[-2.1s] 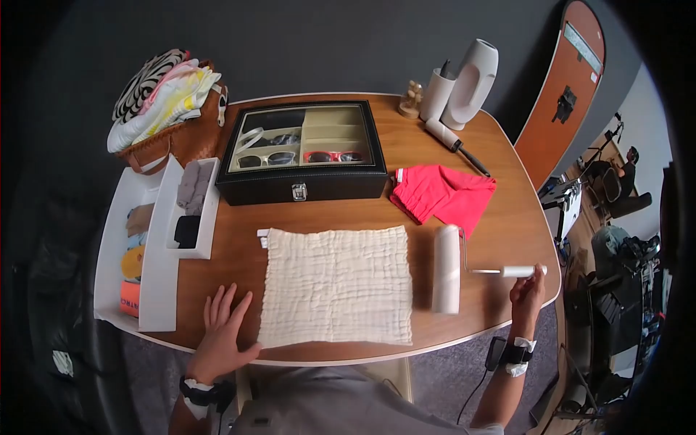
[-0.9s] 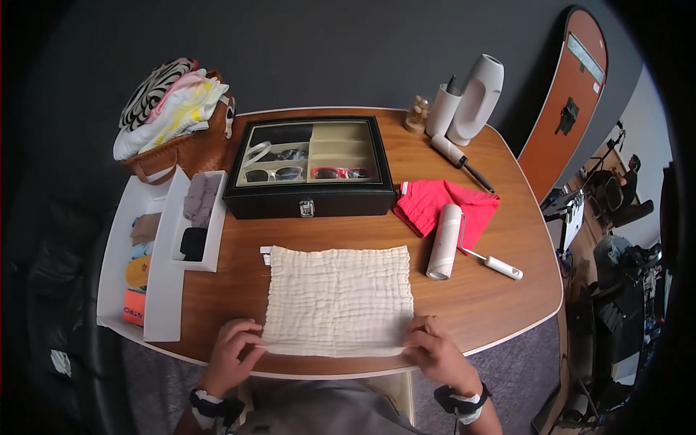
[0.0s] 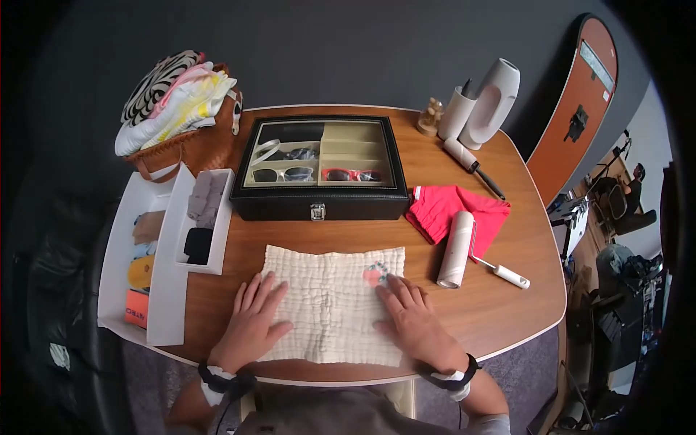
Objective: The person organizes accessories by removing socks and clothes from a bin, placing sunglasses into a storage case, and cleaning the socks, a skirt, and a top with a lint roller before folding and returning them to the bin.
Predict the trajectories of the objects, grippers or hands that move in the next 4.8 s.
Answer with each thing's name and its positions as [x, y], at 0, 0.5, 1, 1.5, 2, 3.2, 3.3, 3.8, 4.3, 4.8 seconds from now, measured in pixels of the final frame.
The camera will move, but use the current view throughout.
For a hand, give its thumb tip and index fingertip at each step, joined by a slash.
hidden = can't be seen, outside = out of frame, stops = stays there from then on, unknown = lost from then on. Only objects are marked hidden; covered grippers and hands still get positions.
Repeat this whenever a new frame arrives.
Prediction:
large lint roller with white handle: [457, 249] [457, 250] [451, 250] [398, 281] [389, 284] [287, 267] [306, 268] [415, 274] [380, 326] [262, 334]
left hand: [289, 323]/[282, 285] [268, 342]/[250, 304] [264, 339]/[249, 306] [261, 337]/[249, 309] [259, 337]/[247, 307] [257, 338]/[253, 309] [257, 338]/[257, 313] unknown
right hand: [381, 320]/[385, 289] [507, 281]/[517, 264] [540, 266]/[530, 261] [504, 270]/[486, 272] [522, 269]/[501, 270] [421, 251]/[408, 252] [439, 253]/[426, 254] [534, 272]/[521, 274] [511, 297]/[498, 301] [394, 318]/[391, 311]

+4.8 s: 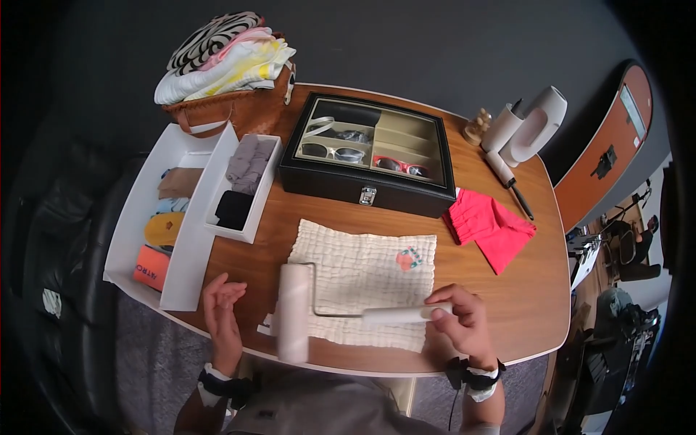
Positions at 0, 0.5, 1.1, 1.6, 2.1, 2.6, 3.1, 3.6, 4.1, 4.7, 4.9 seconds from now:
large lint roller with white handle: [294, 312] [290, 312] [418, 321] [411, 282] [300, 265] [323, 267] [448, 288] [449, 288] [455, 290] stops
left hand: [222, 298]/[225, 274] [271, 313]/[264, 276] [284, 319]/[278, 282] [284, 319]/[274, 280] [262, 308]/[236, 266] [277, 313]/[262, 275] [285, 315]/[278, 282] [345, 276]/[352, 247] [365, 240]/[362, 235] [360, 240]/[356, 238] [354, 235]/[349, 234]
right hand: [433, 312]/[429, 305] [429, 302]/[420, 300] [537, 324]/[526, 324] [533, 287]/[521, 291] [439, 256]/[432, 255] [465, 261]/[454, 260] [557, 293]/[544, 288] [533, 297]/[529, 294] [388, 368]/[386, 359] [356, 350]/[356, 342] [382, 353]/[380, 337]

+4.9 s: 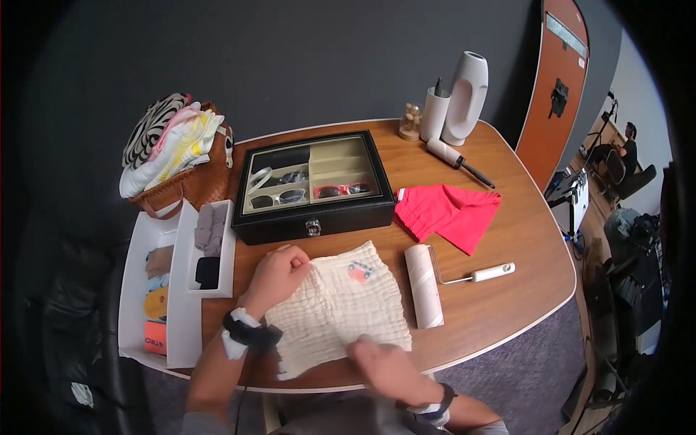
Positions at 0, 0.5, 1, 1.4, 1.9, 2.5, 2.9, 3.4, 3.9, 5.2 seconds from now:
cream muslin cloth with peach motif: [335, 310] [317, 348] [317, 320] [318, 322] [317, 322] [317, 323] [316, 326] [313, 323] [302, 322] [298, 331]
left hand: [307, 266]/[303, 267] [204, 319]/[207, 325] [269, 321]/[262, 292] [284, 348]/[278, 323] [275, 347]/[271, 345] [272, 357]/[267, 355] [273, 337]/[273, 314] [306, 340]/[300, 301] [294, 341]/[282, 303] [267, 333]/[263, 323]
right hand: [363, 363]/[355, 350] [424, 348]/[429, 349] [381, 311]/[381, 303] [367, 346]/[365, 334] [378, 333]/[373, 326] [384, 342]/[376, 332] [373, 350]/[369, 337] [323, 333]/[323, 296] [340, 349]/[341, 315] [328, 324]/[329, 312]

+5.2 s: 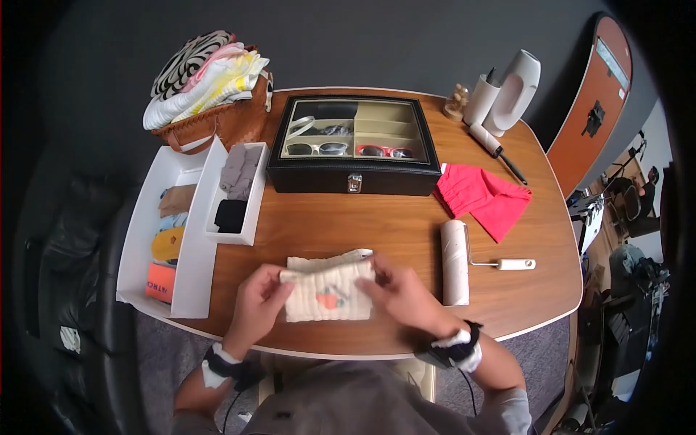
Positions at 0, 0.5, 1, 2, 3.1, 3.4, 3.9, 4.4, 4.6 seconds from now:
cream muslin cloth with peach motif: [327, 289] [325, 288] [231, 264] [184, 193] [173, 199] stops
red shorts with white stripe: [483, 197] [483, 197] [483, 197] [483, 197] [493, 180] [505, 144] [306, 302] [342, 288] [343, 287]
left hand: [290, 288]/[287, 277] [305, 281]/[291, 266] [197, 259]/[184, 225] [189, 223]/[193, 196] [351, 326]/[362, 302] [403, 276]/[368, 179] [227, 265]/[222, 213] [270, 317]/[276, 287] [271, 309]/[278, 293]
right hand: [363, 285]/[364, 273] [351, 282]/[352, 259] [263, 258]/[249, 224] [211, 210]/[210, 195] [506, 154]/[504, 146] [560, 152]/[548, 119] [388, 356]/[368, 332] [402, 326]/[396, 300] [403, 348]/[395, 323]

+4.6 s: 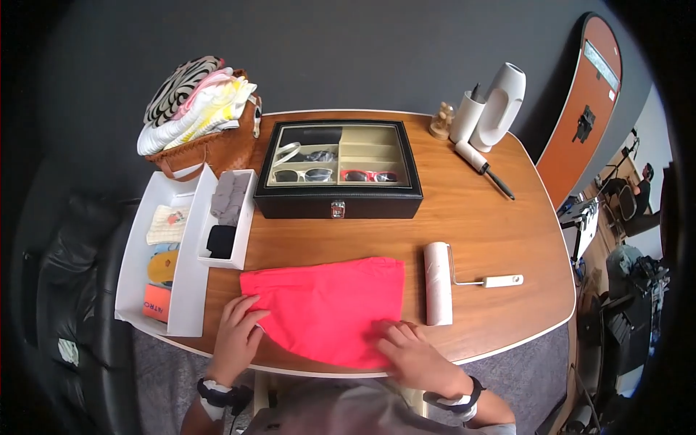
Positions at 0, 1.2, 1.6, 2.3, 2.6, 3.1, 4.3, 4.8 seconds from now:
large lint roller with white handle: [438, 284] [452, 287] [432, 284] [307, 279] [277, 278] [378, 277] [313, 322] [295, 320]
red shorts with white stripe: [329, 309] [354, 300] [354, 300] [354, 300] [354, 300] [354, 300] [354, 300] [339, 294]
left hand: [261, 329]/[266, 315] [294, 315]/[276, 279] [286, 313]/[273, 283] [270, 310]/[255, 281] [271, 309]/[251, 278] [271, 308]/[262, 284] [239, 304]/[241, 287] [262, 308]/[255, 290]
right hand: [386, 366]/[378, 343] [539, 290]/[538, 288] [532, 276]/[526, 278] [418, 264]/[409, 263] [390, 258]/[380, 259] [488, 253]/[481, 255] [431, 303]/[430, 301] [408, 294]/[406, 296]

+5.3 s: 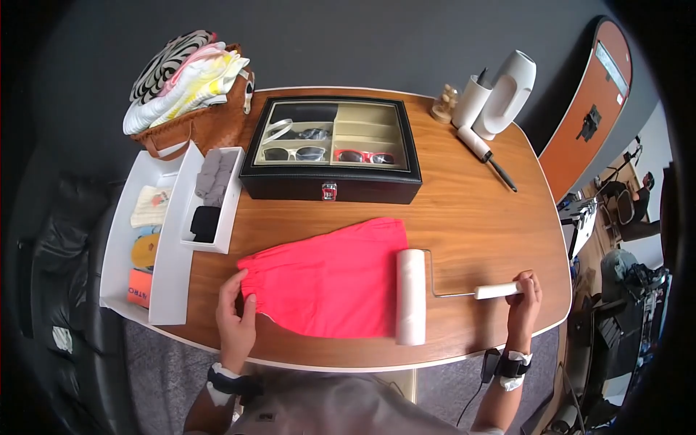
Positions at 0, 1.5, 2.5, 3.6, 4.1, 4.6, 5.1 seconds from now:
large lint roller with white handle: [411, 297] [349, 265] [458, 263] [458, 263] [458, 263] [456, 265] [434, 269]
red shorts with white stripe: [329, 283] [335, 289] [347, 288] [340, 298] [351, 288] stops
left hand: [252, 296]/[245, 274] [256, 295]/[234, 265] [269, 273]/[270, 251] [255, 327]/[261, 315] [287, 311]/[275, 273] [281, 306]/[258, 269] [282, 307]/[259, 270]
right hand: [526, 273]/[520, 283] [469, 238]/[464, 245] [507, 260]/[511, 249] [425, 343]/[421, 333] [501, 285]/[504, 266] [540, 280]/[540, 273] [546, 261]/[531, 268]

